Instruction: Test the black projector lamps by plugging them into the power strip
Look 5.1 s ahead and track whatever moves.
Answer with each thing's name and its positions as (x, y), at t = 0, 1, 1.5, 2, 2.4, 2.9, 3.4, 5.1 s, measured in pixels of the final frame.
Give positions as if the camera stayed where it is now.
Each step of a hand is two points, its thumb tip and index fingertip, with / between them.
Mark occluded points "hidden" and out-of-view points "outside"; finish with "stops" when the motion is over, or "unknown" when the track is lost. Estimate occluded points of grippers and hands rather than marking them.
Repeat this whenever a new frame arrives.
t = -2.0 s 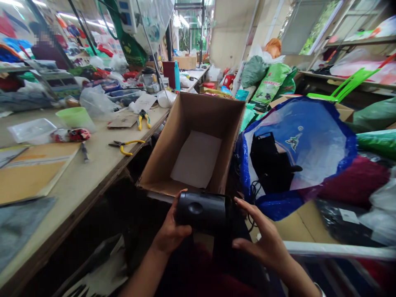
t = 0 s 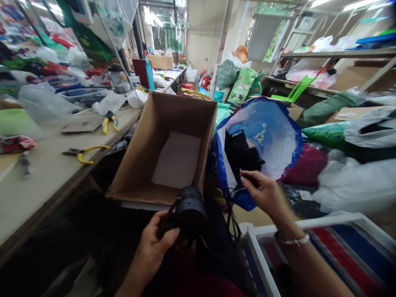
black projector lamp: (187, 213) (140, 209) (133, 210) (128, 193) (150, 200) (151, 194) (156, 186) (167, 185)
white power strip: hidden (177, 210) (174, 215) (174, 205) (171, 218) (153, 234) stops
open cardboard box: (170, 153) (179, 151) (178, 153) (180, 152) (178, 153) (171, 153) stops
left hand: (180, 226)/(175, 215) (134, 218)/(129, 215) (125, 219)/(118, 215) (116, 212)/(107, 204) (142, 216)/(138, 210) (144, 216)/(137, 204) (142, 214)/(133, 187) (162, 204)/(151, 187)
right hand: (242, 184)/(235, 177) (189, 216)/(192, 214) (191, 218)/(194, 220) (204, 200)/(205, 208) (212, 211)/(219, 218) (214, 212)/(220, 218) (204, 220)/(202, 225) (194, 230)/(192, 231)

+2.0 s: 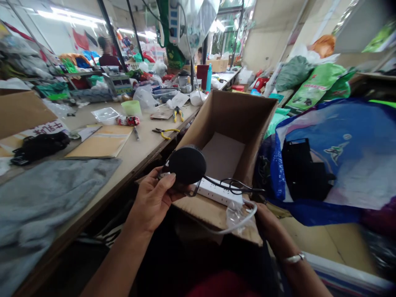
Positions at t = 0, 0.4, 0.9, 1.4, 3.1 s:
black projector lamp: (186, 167) (194, 181) (195, 177) (199, 172) (207, 176)
white power strip: (213, 193) (208, 203) (202, 203) stops
left hand: (179, 176)/(171, 171) (188, 191)/(183, 186) (190, 191)/(185, 180) (191, 187)/(184, 166) (202, 189)/(194, 173)
right hand: (240, 203)/(239, 211) (247, 218)/(253, 228) (253, 216)/(258, 225) (236, 221)/(233, 225) (224, 226)/(221, 227)

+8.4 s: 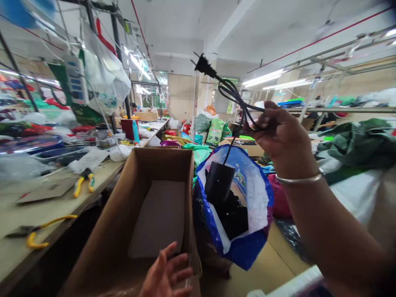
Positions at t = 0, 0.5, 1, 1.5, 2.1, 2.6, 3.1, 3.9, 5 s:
black projector lamp: (219, 182) (172, 276) outside outside outside outside outside (184, 284) (107, 242)
left hand: (163, 245)/(180, 240) (165, 252)/(164, 245) (172, 284)/(175, 277) (166, 289)/(166, 287) outside/(159, 280) outside/(149, 296) outside/(151, 293) outside outside/(92, 292)
right hand: (261, 115)/(265, 107) (231, 238)/(231, 244) (208, 294)/(198, 276) outside/(195, 288) outside outside/(204, 296) outside (213, 289)/(210, 252) outside

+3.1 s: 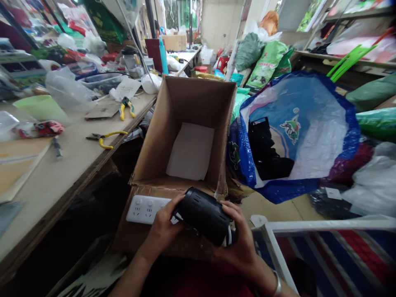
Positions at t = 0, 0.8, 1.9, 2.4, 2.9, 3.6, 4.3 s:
black projector lamp: (205, 216) (209, 198) (153, 160) (166, 167) (173, 165) (177, 172) (178, 180)
left hand: (188, 219)/(186, 195) (198, 211)/(194, 206) (155, 189)/(149, 185) (164, 191)/(159, 186) (171, 187)/(166, 183) (172, 184)/(167, 174) (171, 190)/(165, 181)
right hand: (211, 237)/(223, 209) (232, 206)/(233, 186) (213, 212)/(211, 212) (215, 215)/(208, 218) (214, 212)/(209, 214) unknown

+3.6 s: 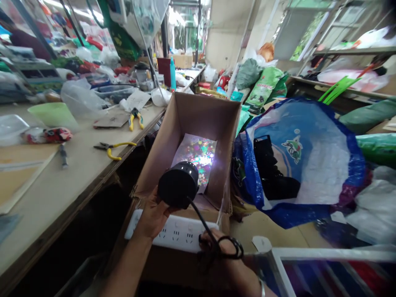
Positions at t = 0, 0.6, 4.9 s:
left hand: (173, 198)/(168, 186) (171, 204)/(165, 193) (179, 174)/(181, 162)

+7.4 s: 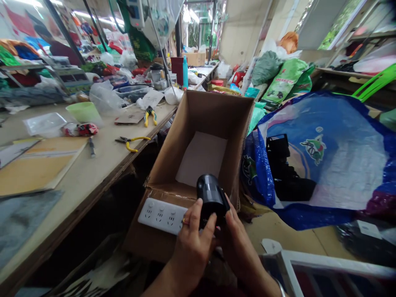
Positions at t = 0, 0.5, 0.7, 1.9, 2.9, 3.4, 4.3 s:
black projector lamp: (212, 199) (212, 206) (208, 210) (171, 188) (184, 184) (186, 169) (183, 174)
left hand: (218, 233)/(217, 215) (191, 217)/(188, 203) (188, 215)/(187, 204) (168, 195)/(162, 192) (183, 188)/(180, 185) (190, 169)/(185, 168) (187, 178)/(183, 174)
right hand: (226, 214)/(221, 196) (225, 213)/(223, 188) (215, 218)/(220, 190) (240, 225)/(241, 230) (222, 237)/(212, 246) (214, 239)/(204, 234) (204, 233)/(199, 230)

